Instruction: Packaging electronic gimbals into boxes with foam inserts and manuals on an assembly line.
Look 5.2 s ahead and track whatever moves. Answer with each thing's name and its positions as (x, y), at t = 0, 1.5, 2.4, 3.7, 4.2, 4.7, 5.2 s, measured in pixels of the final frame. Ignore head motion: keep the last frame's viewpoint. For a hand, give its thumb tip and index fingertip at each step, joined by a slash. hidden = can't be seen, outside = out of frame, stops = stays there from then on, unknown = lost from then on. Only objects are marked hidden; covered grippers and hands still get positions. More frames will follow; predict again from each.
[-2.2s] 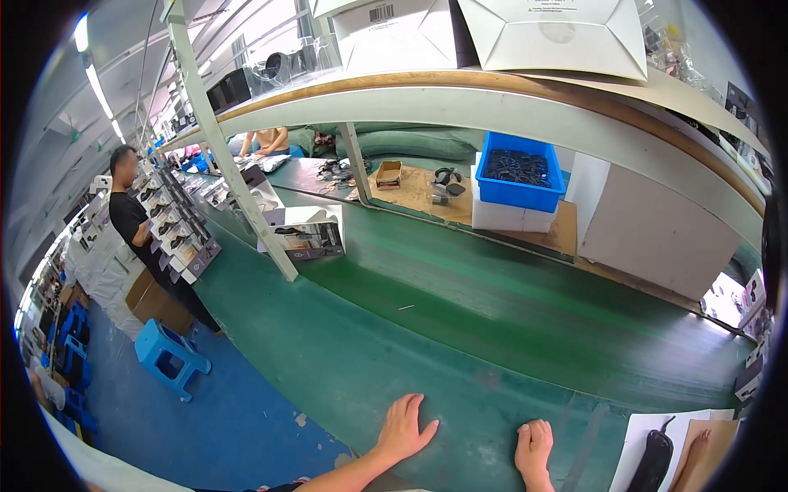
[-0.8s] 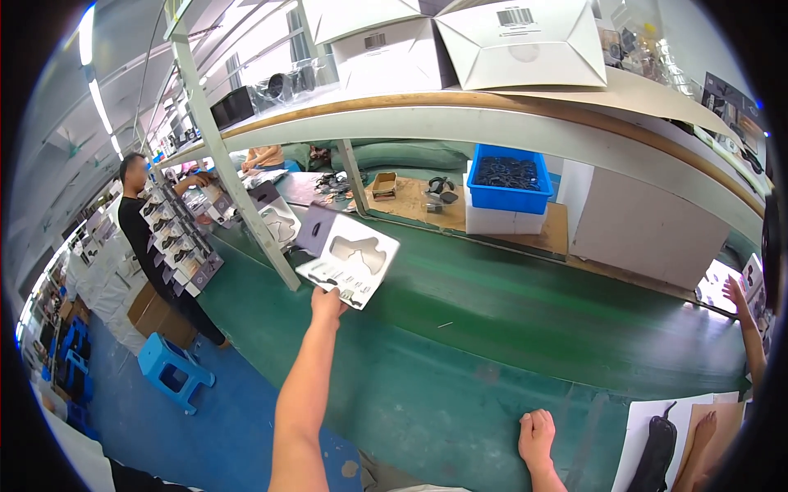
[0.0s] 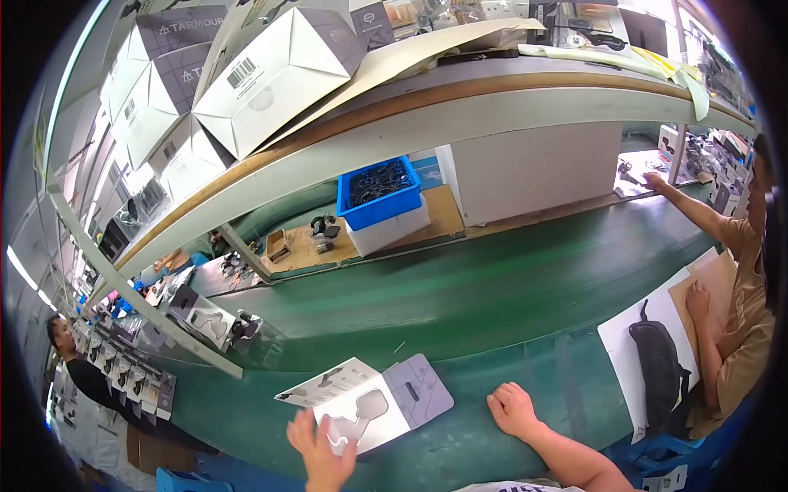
white and purple window box: (369, 403) (284, 431) (301, 398) (362, 295) (417, 300) (430, 299) (465, 286)
black gimbal in clear tray: (249, 332) (249, 332) (372, 308) (419, 311) (404, 305) (422, 302) (462, 292)
left hand: (350, 437)/(328, 417) (352, 468)/(337, 456) (356, 443)/(344, 427) (401, 337)/(393, 318) (393, 322)/(385, 316) (419, 325)/(411, 313) (414, 328)/(390, 322)
right hand: (491, 398)/(494, 402) (296, 326)/(304, 337) (420, 294)/(428, 303) (424, 309)/(426, 314) (448, 292)/(446, 292) (494, 278)/(479, 278) (550, 263)/(548, 264)

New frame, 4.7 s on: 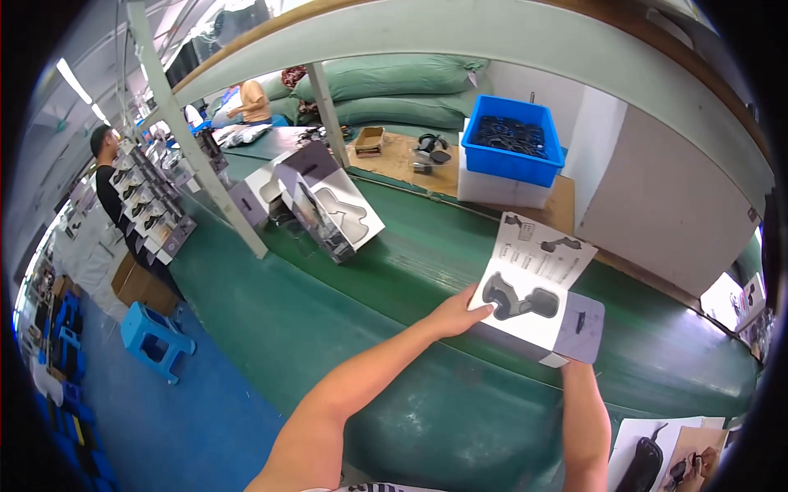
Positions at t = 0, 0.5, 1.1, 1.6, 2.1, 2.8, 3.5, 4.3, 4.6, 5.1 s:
white and purple window box: (532, 301) (559, 303) (649, 336) (706, 352) stops
white and purple window box: (326, 203) (326, 203) (371, 252) (355, 342) (277, 349) (317, 319) (515, 280) (539, 315) (548, 317) (611, 328)
black gimbal in clear tray: (522, 300) (554, 306) (640, 347) (700, 361) stops
black gimbal in clear tray: (283, 215) (283, 215) (283, 215) (283, 215) (283, 215) (408, 253) (591, 342) (551, 313) (544, 314) (605, 332)
left hand: (486, 310)/(483, 291) (485, 313)/(462, 290) (325, 273)/(322, 265) (310, 307)/(291, 284) (326, 402)/(312, 377) (337, 380)/(344, 360) (504, 342)/(518, 322) (493, 307)/(489, 283) (504, 315)/(502, 290) (485, 311)/(462, 277)
right hand: (579, 309)/(566, 299) (631, 332)/(628, 331) (696, 330)/(715, 306) (477, 354)/(484, 338) (381, 259)/(385, 278) (469, 269)/(466, 273) (563, 336)/(555, 332) (552, 320)/(547, 308) (596, 325)/(585, 314) (654, 329)/(657, 324)

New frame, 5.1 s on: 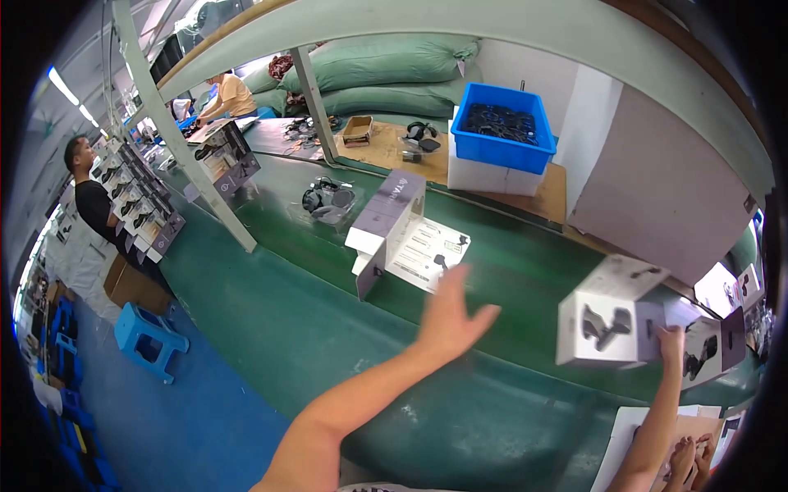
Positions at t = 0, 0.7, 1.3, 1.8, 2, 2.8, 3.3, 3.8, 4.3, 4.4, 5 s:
white and purple window box: (609, 320) (685, 339) stops
white and purple window box: (401, 234) (409, 299) (320, 334) (310, 330) (325, 323) (460, 237) (467, 234) (456, 237) (487, 253) (499, 268) (517, 279)
black gimbal in clear tray: (605, 325) (687, 340) stops
black gimbal in clear tray: (327, 200) (327, 200) (327, 200) (352, 213) (368, 216) (529, 287) (528, 289) (526, 291) (498, 254) (496, 266) (504, 283)
left hand: (482, 306)/(456, 270) (431, 412)/(429, 388) (344, 392)/(347, 375) (342, 400)/(339, 379) (351, 398)/(352, 370) (446, 296)/(459, 269) (455, 294)/(469, 271) (413, 201)/(395, 193) (438, 264)/(427, 257) (446, 277)/(435, 269) (465, 287)/(454, 286)
right hand: (652, 321)/(655, 315) (445, 325)/(459, 314) (412, 276)/(413, 286) (385, 212)/(392, 225) (405, 217)/(410, 228) (525, 279)/(521, 283) (516, 279)/(512, 285) (528, 279)/(522, 283) (532, 288)/(527, 289) (531, 284)/(522, 281) (575, 313)/(565, 306)

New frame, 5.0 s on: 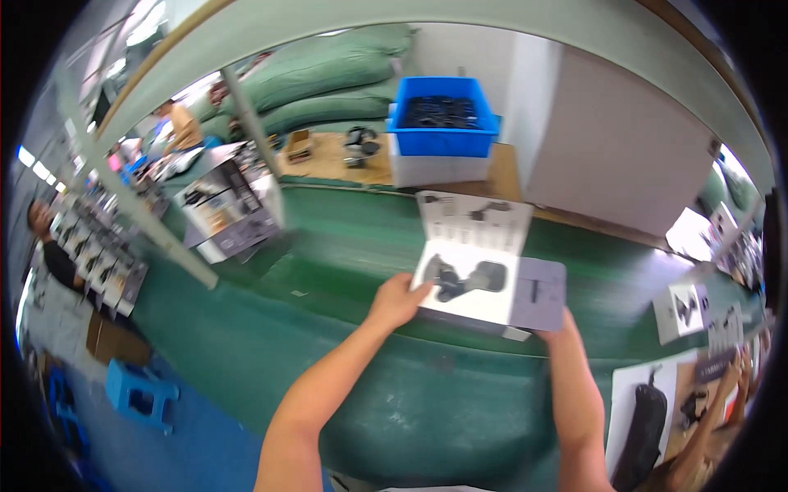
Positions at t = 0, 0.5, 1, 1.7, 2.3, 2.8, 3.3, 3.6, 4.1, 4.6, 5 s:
white and purple window box: (480, 271) (577, 287) (668, 304) stops
white and purple window box: (228, 207) (228, 207) (277, 267) (277, 388) (274, 380) (331, 279) (401, 237) (391, 234) (428, 249) (439, 248) (507, 256)
black gimbal in clear tray: (465, 278) (576, 291) (669, 305) stops
black gimbal in clear tray: hidden hidden hidden (262, 248) (314, 236) (440, 242) (485, 281) (469, 271) (413, 247) (423, 251) (496, 265)
left hand: (431, 286)/(421, 287) (358, 270)/(334, 257) (280, 267)/(271, 257) (323, 442)/(308, 421) (311, 436)/(305, 415) (356, 344)/(362, 317) (411, 300)/(424, 274) (410, 300)/(417, 284) (383, 264)/(379, 248) (395, 270)/(386, 259) (450, 294)/(439, 275)
right hand: (550, 290)/(539, 286) (636, 277)/(640, 277) (509, 303)/(520, 273) (309, 332)/(309, 318) (327, 238)/(331, 248) (466, 242)/(463, 246) (489, 272)/(481, 277) (469, 267)/(462, 272) (453, 259)/(444, 247) (498, 264)/(491, 256) (571, 268)/(573, 263)

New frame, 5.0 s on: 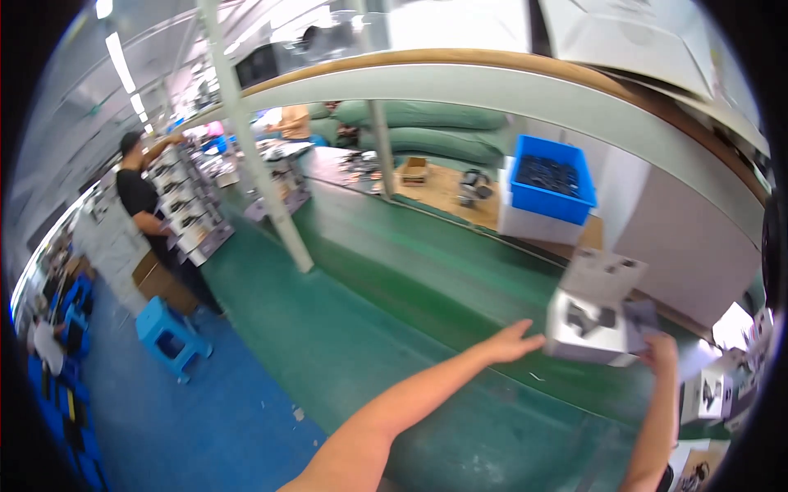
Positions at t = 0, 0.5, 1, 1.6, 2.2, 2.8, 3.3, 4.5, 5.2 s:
white and purple window box: (597, 314) (715, 389) stops
black gimbal in clear tray: (590, 319) (656, 369) stops
left hand: (534, 340)/(526, 323) (374, 320)/(366, 307) (361, 313)/(350, 303) stops
right hand: (634, 339)/(635, 336) (601, 411)/(600, 416) (566, 416)/(568, 415) (579, 410)/(584, 396) (577, 414)/(582, 400) (578, 413)/(582, 400) (576, 413)/(580, 401) stops

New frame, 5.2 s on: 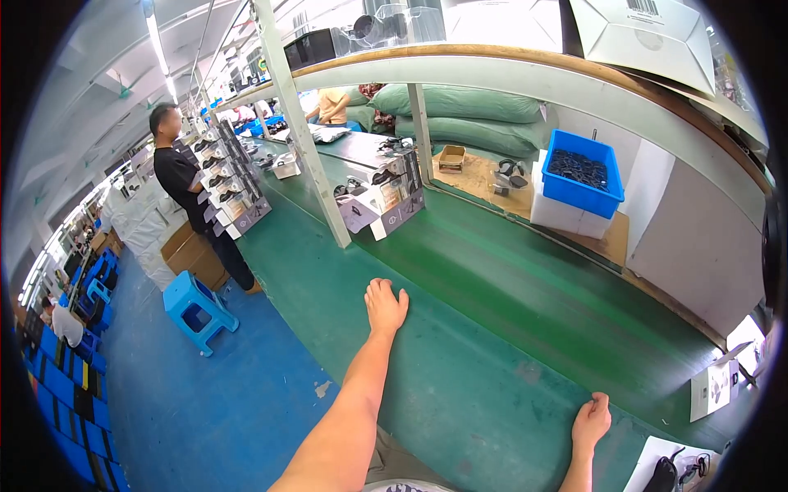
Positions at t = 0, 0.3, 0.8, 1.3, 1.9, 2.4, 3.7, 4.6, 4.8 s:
white and purple window box: (388, 197) (388, 197) (418, 206) (513, 294) (554, 383) (486, 399) (374, 314) (389, 294) (390, 299)
black gimbal in clear tray: (348, 191) (348, 191) (348, 191) (348, 191) (348, 191) (348, 191) (403, 214) (409, 212) (414, 214)
left hand: (401, 292)/(388, 283) (404, 290)/(392, 282) (367, 235)/(370, 242) (427, 338)/(428, 333) (412, 438)/(408, 417) (441, 451)/(443, 431) (397, 422)/(380, 397) (380, 401)/(367, 383) (380, 401)/(364, 384)
right hand: (593, 406)/(595, 398) (592, 408)/(594, 399) (586, 401)/(590, 395) (579, 401)/(586, 395) (502, 405)/(506, 383) (474, 410)/(475, 380) (425, 225)/(424, 232) (421, 221)/(423, 230) (426, 226)/(423, 233)

